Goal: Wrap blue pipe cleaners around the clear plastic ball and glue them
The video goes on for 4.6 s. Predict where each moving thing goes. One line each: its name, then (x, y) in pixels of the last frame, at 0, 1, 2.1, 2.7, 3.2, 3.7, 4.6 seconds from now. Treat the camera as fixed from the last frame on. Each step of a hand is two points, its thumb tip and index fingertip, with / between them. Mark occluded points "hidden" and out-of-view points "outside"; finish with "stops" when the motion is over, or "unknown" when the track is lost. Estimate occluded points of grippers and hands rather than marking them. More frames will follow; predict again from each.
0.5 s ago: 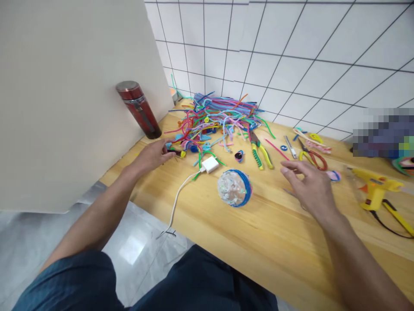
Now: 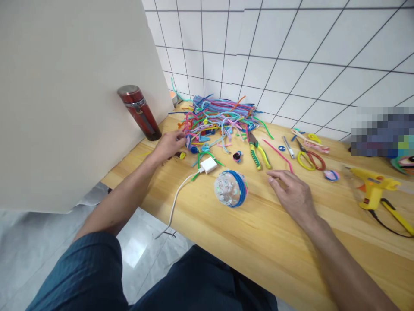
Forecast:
tangle of multicolored pipe cleaners: (206, 126) (206, 126) (203, 122) (205, 101) (203, 127) (203, 125) (214, 48)
left hand: (187, 137)/(186, 140) (197, 145)/(199, 144) (198, 113)/(191, 119) (191, 39)/(190, 51) (192, 124)/(188, 112) (191, 115)/(191, 110) (189, 25)/(194, 27)
right hand: (270, 177)/(265, 175) (269, 178)/(265, 176) (268, 179)/(263, 179) (267, 180)/(263, 180) (264, 180)/(260, 181) stops

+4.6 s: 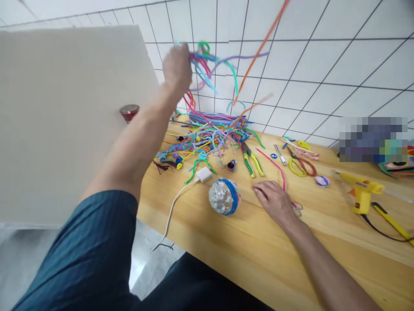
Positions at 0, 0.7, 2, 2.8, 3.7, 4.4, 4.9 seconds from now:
clear plastic ball with blue pipe cleaner band: (224, 197) (224, 197) (224, 197) (224, 197) (230, 196) (244, 190) (241, 192)
tangle of multicolored pipe cleaners: (204, 73) (207, 135) (215, 140) (213, 140) (204, 142) stops
left hand: (182, 58)/(187, 58) (244, 153)/(247, 149) (219, 147)/(218, 136) (214, 143)/(212, 134) (233, 209)/(229, 173) (244, 206)/(244, 171) (239, 211)/(240, 172)
right hand: (255, 188)/(251, 189) (255, 188)/(250, 189) (255, 188)/(251, 188) (255, 188)/(250, 188) (257, 186)/(253, 186) (257, 191)/(255, 180) (251, 201)/(252, 180)

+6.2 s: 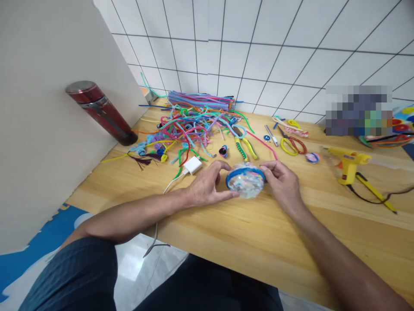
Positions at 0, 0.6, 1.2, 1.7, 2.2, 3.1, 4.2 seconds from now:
clear plastic ball with blue pipe cleaner band: (245, 181) (237, 178) (235, 178) (245, 182) (250, 182) (245, 177) (244, 178)
yellow hot glue gun: (349, 160) (349, 160) (349, 160) (349, 160) (350, 157) (302, 177) (296, 189)
left hand: (239, 196)/(230, 171) (237, 204)/(234, 158) (242, 201)/(234, 159) (251, 200)/(247, 163) (253, 208)/(246, 162) (251, 198)/(243, 156) (250, 200)/(246, 157)
right hand: (258, 166)/(259, 168) (246, 186)/(245, 165) (250, 177)/(247, 162) (338, 177)/(340, 182) (336, 161)/(352, 171) (282, 178)/(287, 175) (279, 186)/(283, 182)

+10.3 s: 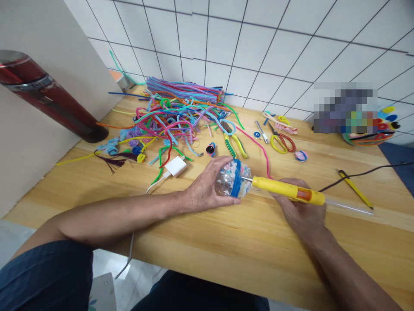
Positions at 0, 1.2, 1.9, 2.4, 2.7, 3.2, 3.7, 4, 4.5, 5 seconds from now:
clear plastic ball with blue pipe cleaner band: (234, 179) (233, 178) (231, 174) (234, 178) (233, 177) (234, 174) (235, 176) (234, 175) (235, 174) (232, 166)
yellow hot glue gun: (288, 191) (288, 190) (275, 184) (286, 202) (283, 200) (274, 202) (272, 200) (270, 201) (271, 204) (267, 192)
left hand: (238, 207)/(236, 158) (238, 206)/(235, 158) (237, 195)/(230, 157) (237, 196)/(233, 158) (237, 196)/(231, 157) (237, 196)/(234, 158) (234, 195)/(236, 159) (234, 194)/(237, 158) (234, 194)/(238, 157) (234, 184)/(234, 148)
right hand: (270, 189)/(274, 185) (272, 189)/(274, 184) (267, 186)/(267, 186) (272, 196)/(270, 191) (271, 195)/(271, 189) (271, 201)/(264, 187) (275, 201)/(263, 187) (272, 201)/(260, 190) (273, 204)/(260, 191) (266, 191)/(257, 183)

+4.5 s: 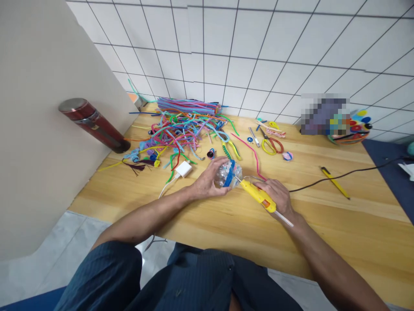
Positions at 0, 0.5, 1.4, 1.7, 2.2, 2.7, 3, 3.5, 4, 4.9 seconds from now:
clear plastic ball with blue pipe cleaner band: (229, 174) (227, 167) (227, 163) stops
yellow hot glue gun: (257, 195) (254, 187) (254, 180) (256, 183) (256, 182) (256, 181) (256, 182) (259, 180) stops
left hand: (229, 189)/(230, 160) (229, 182)/(227, 154) (230, 178)/(229, 150) stops
right hand: (259, 195)/(250, 186) (254, 186)/(247, 180) (253, 179)/(249, 176) (254, 179)/(251, 176) (255, 179)/(250, 175) (253, 179)/(249, 175) (253, 179)/(249, 176) (253, 178)/(253, 175) stops

